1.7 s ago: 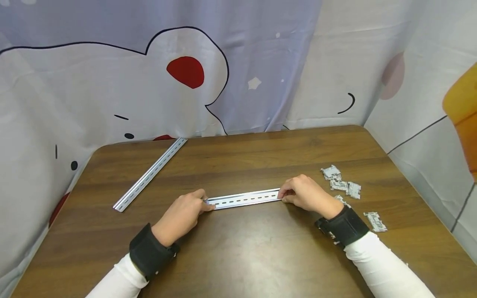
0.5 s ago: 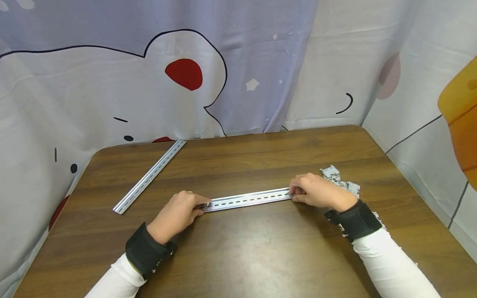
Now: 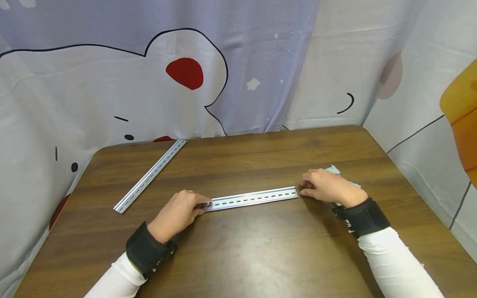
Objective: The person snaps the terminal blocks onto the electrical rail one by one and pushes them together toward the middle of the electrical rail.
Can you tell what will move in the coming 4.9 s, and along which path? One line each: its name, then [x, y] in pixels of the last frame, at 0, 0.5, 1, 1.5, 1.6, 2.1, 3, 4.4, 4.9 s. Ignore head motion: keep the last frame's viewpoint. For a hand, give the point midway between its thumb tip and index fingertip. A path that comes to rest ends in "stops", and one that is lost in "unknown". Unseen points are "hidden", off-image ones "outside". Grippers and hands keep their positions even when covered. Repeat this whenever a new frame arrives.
right hand: [299, 190] [302, 188] [307, 184] [313, 178] [315, 176] [319, 175] [323, 175] [330, 170] [331, 170]

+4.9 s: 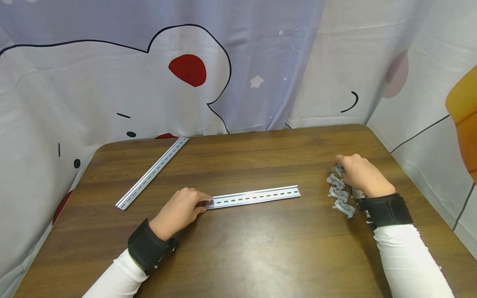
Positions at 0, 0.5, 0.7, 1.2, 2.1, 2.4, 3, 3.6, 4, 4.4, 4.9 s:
gray terminal block: [339, 169] [336, 171] [335, 172] [333, 172] [325, 177] [321, 178] [312, 182] [304, 187] stops
right hand: [334, 169] [330, 171] [329, 172] [326, 173] [317, 178] [314, 179] [306, 183] [299, 187] stops

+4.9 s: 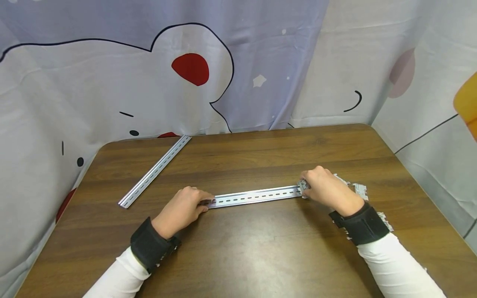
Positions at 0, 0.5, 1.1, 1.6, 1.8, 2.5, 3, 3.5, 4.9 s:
gray terminal block: [303, 187] [301, 188] [298, 187] [298, 187] [297, 186] [301, 189] [301, 188] [301, 189] [292, 189]
right hand: [299, 188] [297, 185] [297, 185] [295, 183] [295, 183] [293, 181] [299, 182] [299, 182] [289, 185]

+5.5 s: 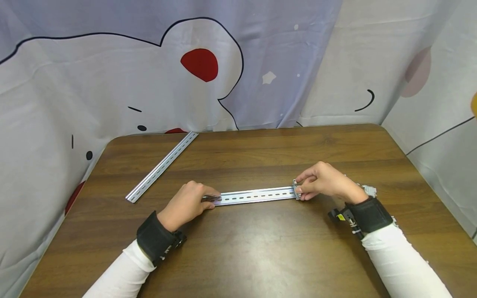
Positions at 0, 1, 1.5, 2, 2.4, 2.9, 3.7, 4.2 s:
gray terminal block: [296, 190] [291, 190] [286, 190] [280, 192] [276, 192] [273, 192] [263, 193] [255, 193]
right hand: [292, 186] [289, 186] [284, 187] [279, 188] [275, 188] [271, 188] [261, 190] [252, 191]

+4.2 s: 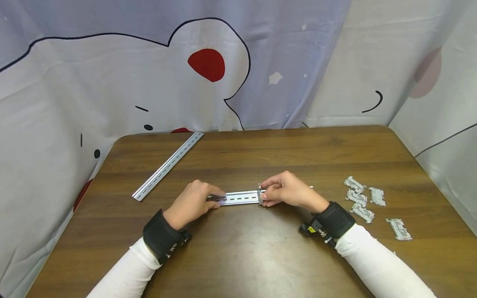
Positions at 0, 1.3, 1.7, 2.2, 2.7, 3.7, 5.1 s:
gray terminal block: [260, 194] [250, 195] stops
right hand: [258, 191] [247, 193] [251, 194] [275, 186] [315, 172] [347, 182] [355, 171]

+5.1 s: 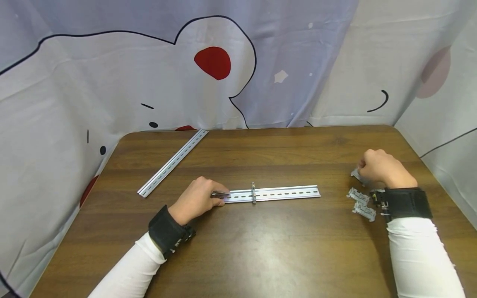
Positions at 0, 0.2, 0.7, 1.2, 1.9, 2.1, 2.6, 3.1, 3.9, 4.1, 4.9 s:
gray terminal block: [359, 176] [359, 175] [352, 176] [336, 181] [320, 188] [318, 189] stops
right hand: [360, 171] [358, 172] [346, 172] [329, 176] [313, 184] [313, 184] [319, 183] [316, 184] stops

